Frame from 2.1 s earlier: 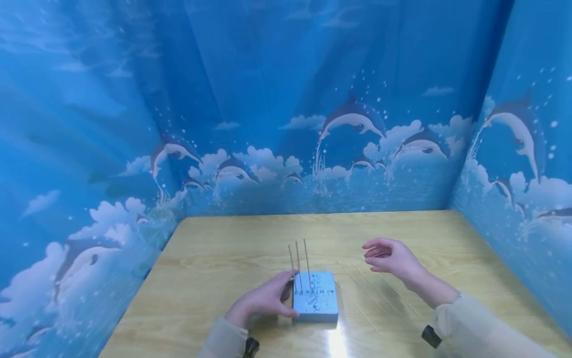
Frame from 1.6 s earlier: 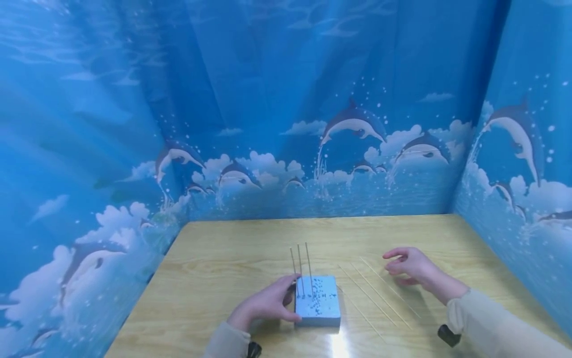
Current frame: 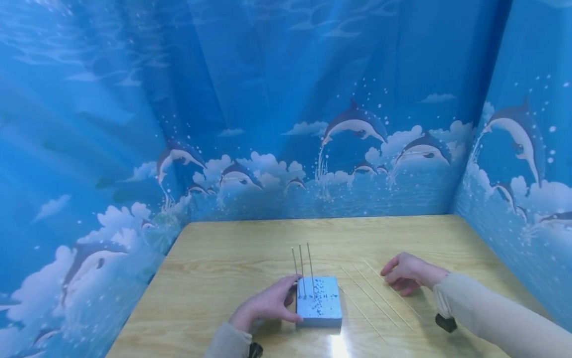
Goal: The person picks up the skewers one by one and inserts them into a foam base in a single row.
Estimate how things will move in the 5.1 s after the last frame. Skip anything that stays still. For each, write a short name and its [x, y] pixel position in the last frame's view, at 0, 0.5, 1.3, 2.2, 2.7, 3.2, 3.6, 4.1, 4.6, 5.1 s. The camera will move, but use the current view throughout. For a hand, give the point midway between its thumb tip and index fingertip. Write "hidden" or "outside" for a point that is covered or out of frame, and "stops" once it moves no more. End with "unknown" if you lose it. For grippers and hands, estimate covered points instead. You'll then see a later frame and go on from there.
thin wooden skewer: [391, 287] [393, 287] [393, 287] [385, 272] [379, 259] [370, 239] [361, 236] [347, 241] [332, 252] [323, 261]
right hand: [386, 280] [387, 282] [387, 282] [379, 265] [372, 253] [367, 244] [359, 241] [346, 244] [330, 253] [321, 261]

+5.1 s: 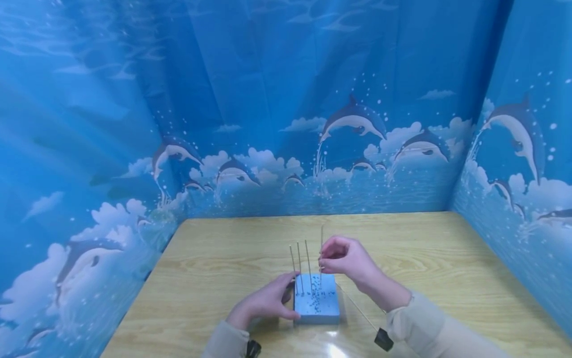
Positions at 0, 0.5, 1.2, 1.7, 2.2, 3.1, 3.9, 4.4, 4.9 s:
right hand: [319, 259] [317, 263] [316, 267] [315, 271] [315, 272] [315, 271] [338, 258] [362, 257] [372, 270]

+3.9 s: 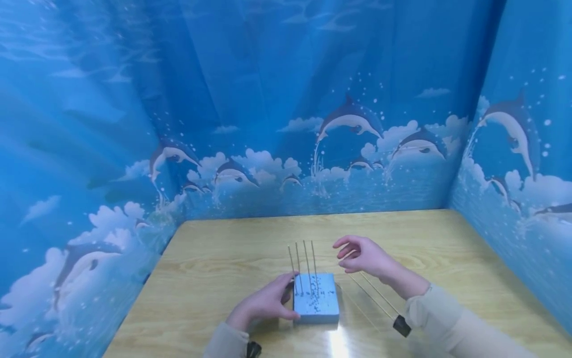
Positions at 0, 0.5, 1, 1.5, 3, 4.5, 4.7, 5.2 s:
thin wooden skewer: [379, 293] [379, 293] [379, 293] [379, 293] [380, 293] [366, 243] [363, 234] [357, 235]
right hand: [337, 257] [360, 256] [371, 269] [370, 276] [371, 283] [361, 237] [360, 231] [355, 234]

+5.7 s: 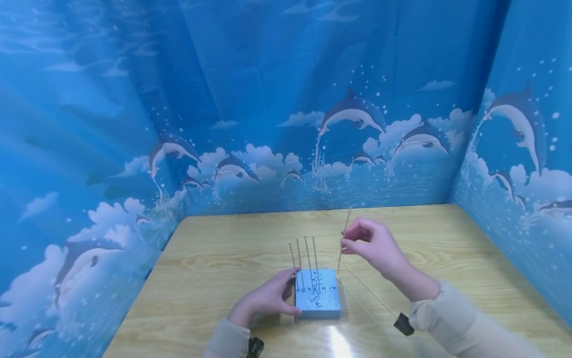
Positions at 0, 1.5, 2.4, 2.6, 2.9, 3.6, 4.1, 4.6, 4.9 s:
thin wooden skewer: [343, 241] [326, 260] stops
right hand: [342, 241] [324, 260] [322, 264] [323, 264] [322, 265] [328, 256] [348, 249] [363, 259] [365, 265]

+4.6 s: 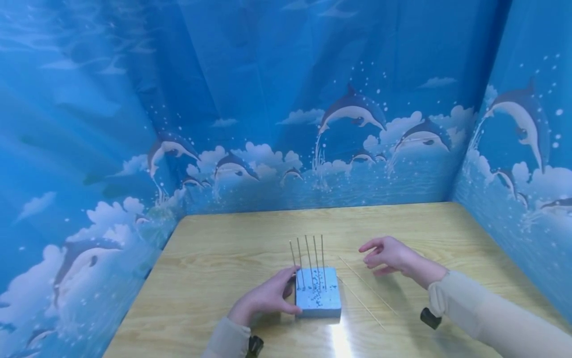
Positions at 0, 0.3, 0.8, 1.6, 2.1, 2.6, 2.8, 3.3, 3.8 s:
thin wooden skewer: [368, 286] [368, 286] [368, 286] [368, 286] [370, 284] [369, 285] [369, 284] [369, 261] [355, 230]
right hand: [363, 258] [365, 263] [363, 274] [359, 277] [361, 278] [361, 276] [360, 271] [360, 248] [354, 232]

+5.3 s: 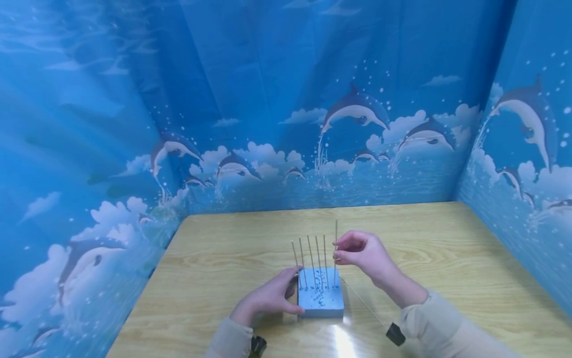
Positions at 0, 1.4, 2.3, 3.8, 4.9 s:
right hand: [335, 251] [331, 257] [331, 261] [346, 263] [350, 276]

